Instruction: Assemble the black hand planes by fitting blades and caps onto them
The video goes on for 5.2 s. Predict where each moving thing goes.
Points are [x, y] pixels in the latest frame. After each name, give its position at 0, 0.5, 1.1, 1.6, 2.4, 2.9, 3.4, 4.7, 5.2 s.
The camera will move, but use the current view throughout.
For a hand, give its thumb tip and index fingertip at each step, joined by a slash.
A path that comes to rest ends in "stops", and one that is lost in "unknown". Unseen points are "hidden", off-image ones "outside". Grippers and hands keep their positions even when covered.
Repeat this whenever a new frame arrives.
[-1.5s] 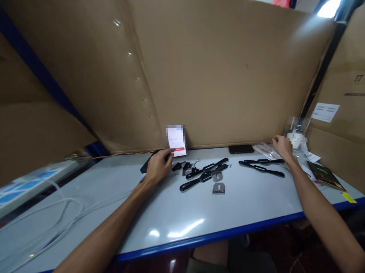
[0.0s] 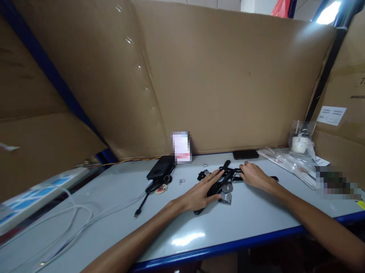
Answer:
black hand plane: [246, 174] [238, 176] [227, 190] [250, 179] [271, 177] [275, 174] stops
black hand plane: [259, 178] [257, 179] [253, 179] [253, 190] [277, 185] [281, 188] stops
black hand plane: [216, 190] [214, 189] [208, 190] [214, 173] [211, 175] stops
black hand plane: [220, 171] [213, 171] [213, 170] [205, 170] [196, 167] [198, 170] [195, 172] stops
slotted steel blade: [228, 188] [231, 192] [235, 192] [239, 193] stops
left hand: [220, 196]/[224, 170] [221, 192]/[221, 168] [210, 180]/[213, 169] [192, 182]/[209, 169] [202, 177]/[201, 166] [205, 173]/[203, 159] [203, 166]/[199, 155] unknown
right hand: [241, 173]/[242, 172] [230, 178]/[223, 171] [214, 216]/[205, 194] [248, 190]/[237, 175] [266, 169]/[269, 166] [263, 148]/[269, 139] [273, 144]/[287, 131] [273, 235]/[266, 235] [268, 228]/[264, 229]

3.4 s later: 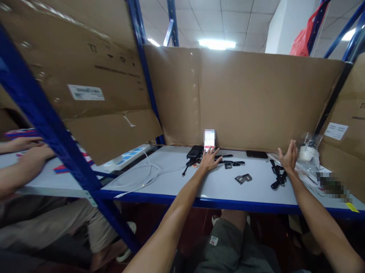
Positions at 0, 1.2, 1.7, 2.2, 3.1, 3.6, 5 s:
black hand plane: [277, 171] [277, 171] [277, 171] [277, 171] [275, 170] hidden [235, 176]
slotted steel blade: [247, 177] [247, 177] [247, 177] [247, 177] [259, 166] hidden [260, 163]
right hand: [279, 148]/[293, 140] [270, 222]/[264, 223] [267, 219]/[264, 221] unknown

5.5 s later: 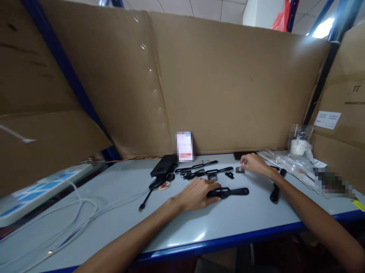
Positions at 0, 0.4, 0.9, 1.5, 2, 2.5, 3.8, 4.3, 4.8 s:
slotted steel blade: [240, 169] [240, 172] [223, 180] [228, 179] [227, 176] [224, 187] [226, 193] stops
left hand: [218, 199]/[219, 193] [220, 198]/[221, 191] [219, 197]/[213, 194] [221, 196]/[215, 194] [222, 196]/[212, 195] [222, 196]/[212, 195] [223, 200]/[210, 198] [216, 184]/[206, 189] [212, 177]/[204, 184]
right hand: [240, 168]/[240, 166] [239, 175]/[239, 168] [224, 181]/[223, 179] [228, 182]/[223, 174] [227, 178]/[224, 172] [225, 183]/[222, 180] [226, 179]/[224, 181] [263, 152]/[260, 153] [269, 158]/[269, 158]

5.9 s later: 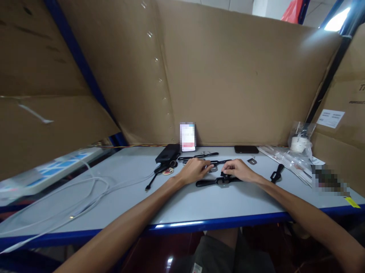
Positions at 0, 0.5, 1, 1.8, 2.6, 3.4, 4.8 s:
small black plane cap: [226, 174] [223, 180] [222, 180] [224, 180] [222, 181] stops
small silver screw: hidden hidden hidden [245, 154] [223, 177] [222, 180] hidden
left hand: [212, 166]/[207, 172] [212, 166]/[207, 173] [212, 166]/[207, 172] [218, 178]/[217, 176] [221, 188]/[220, 179] [222, 189]/[220, 180] [224, 189]/[220, 180]
right hand: [222, 172]/[221, 174] [220, 176]/[218, 178] [256, 144]/[252, 145] [244, 154]/[245, 155] [222, 175]/[223, 178] [222, 179]/[223, 182] [222, 172]/[226, 181]

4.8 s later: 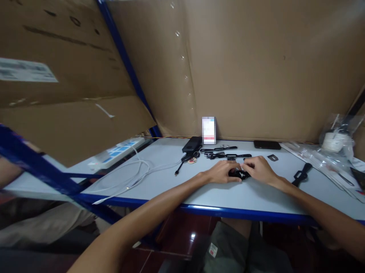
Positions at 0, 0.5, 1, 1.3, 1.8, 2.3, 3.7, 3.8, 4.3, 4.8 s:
right hand: [241, 166]/[245, 175] [240, 169]/[243, 176] [240, 174]/[245, 181] [243, 175]/[242, 175] [242, 177]/[246, 180] [240, 175]/[241, 176] [240, 171]/[246, 179] [240, 172]/[246, 181] [239, 171]/[248, 179] [241, 177]/[244, 178]

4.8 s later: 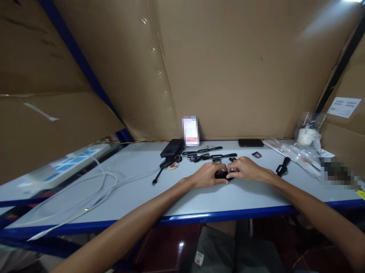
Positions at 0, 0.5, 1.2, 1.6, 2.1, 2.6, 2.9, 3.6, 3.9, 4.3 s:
black hand plane: [225, 174] [229, 176] [228, 176] [227, 176] [227, 177] [229, 163] [275, 141] [277, 154] stops
small black plane cap: [225, 174] [229, 176] [228, 176] [227, 176] [227, 177] [229, 164] [275, 141] hidden hidden hidden
small silver screw: [228, 177] [229, 177] [228, 177] [227, 177] [227, 178] [259, 152] [274, 140] hidden hidden hidden
left hand: [229, 183]/[226, 175] [230, 183]/[226, 175] [229, 184]/[227, 176] [229, 184]/[226, 176] [228, 183]/[225, 176] [216, 162]/[217, 154] [209, 153]/[208, 149] [207, 153]/[206, 152] [209, 154]/[207, 152] [211, 157]/[210, 155]
right hand: [227, 177]/[230, 178] [237, 181]/[239, 175] [234, 181]/[240, 178] [233, 181]/[241, 178] [235, 181]/[238, 176] [239, 165]/[239, 165] [278, 146]/[277, 147] [276, 153]/[276, 146] [277, 153]/[275, 151] [276, 145]/[275, 144]

